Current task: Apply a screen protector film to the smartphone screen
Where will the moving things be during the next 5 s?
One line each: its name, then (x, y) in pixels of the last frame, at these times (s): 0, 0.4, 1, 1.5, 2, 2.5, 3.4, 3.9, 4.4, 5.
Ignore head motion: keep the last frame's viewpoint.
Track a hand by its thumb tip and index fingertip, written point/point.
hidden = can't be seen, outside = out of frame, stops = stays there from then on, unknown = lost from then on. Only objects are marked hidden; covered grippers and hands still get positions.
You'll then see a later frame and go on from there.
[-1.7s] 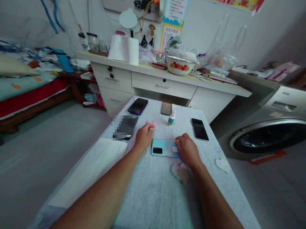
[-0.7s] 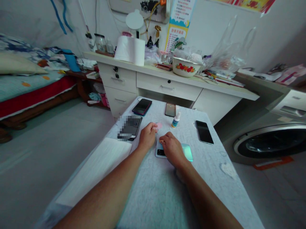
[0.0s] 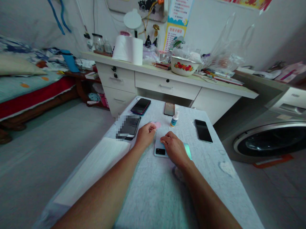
left hand: (154, 130)/(156, 129) (157, 138)/(154, 140) (156, 139)/(156, 140) stops
right hand: (163, 140)/(160, 144) (165, 141)/(162, 143) (163, 142)/(159, 145) (160, 147)/(155, 149) (165, 147)/(160, 149) (160, 142)/(155, 141) (159, 147)/(155, 149) (166, 149)/(160, 150) (166, 149)/(161, 151) (161, 152)/(155, 155)

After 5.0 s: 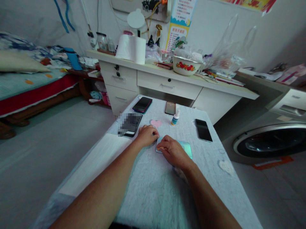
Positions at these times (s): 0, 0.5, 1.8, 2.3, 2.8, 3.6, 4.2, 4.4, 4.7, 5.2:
right hand: (162, 149)/(156, 151) (169, 150)/(165, 152) (159, 146)/(155, 150) (163, 151)/(159, 154) (176, 152)/(171, 156) (170, 150)/(166, 151) (172, 142)/(168, 142) (174, 140)/(171, 141) (171, 141)/(168, 142) (171, 142)/(168, 144)

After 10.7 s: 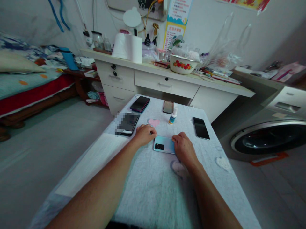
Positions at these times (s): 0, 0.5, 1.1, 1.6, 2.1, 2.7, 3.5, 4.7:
right hand: (175, 139)/(171, 140) (177, 140)/(173, 141) (168, 141)/(164, 141) (172, 141)/(168, 142) (172, 140)/(168, 141) (171, 139)/(167, 140) (172, 139)/(168, 140) (179, 140)/(175, 142)

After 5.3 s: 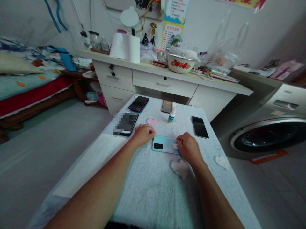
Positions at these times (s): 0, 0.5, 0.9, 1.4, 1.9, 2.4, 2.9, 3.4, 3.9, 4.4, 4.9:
right hand: (180, 140)/(176, 141) (178, 140)/(174, 142) (178, 140)/(174, 142) (178, 140)/(174, 142) (176, 142)/(172, 143) (177, 141)/(173, 142) (180, 139)/(177, 140) (174, 137)/(170, 138) (174, 137)/(170, 138) (185, 138)/(181, 140) (188, 139)/(185, 140)

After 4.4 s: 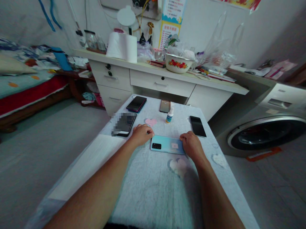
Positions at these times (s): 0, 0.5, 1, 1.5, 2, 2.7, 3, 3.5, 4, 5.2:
right hand: (183, 137)/(179, 139) (186, 138)/(183, 139) (180, 137)/(177, 139) (172, 136)/(169, 138) (163, 135)/(160, 136) (155, 134)/(151, 134) (153, 134)/(150, 135) (154, 136)/(150, 137) (154, 138)/(150, 139) (161, 142)/(156, 144)

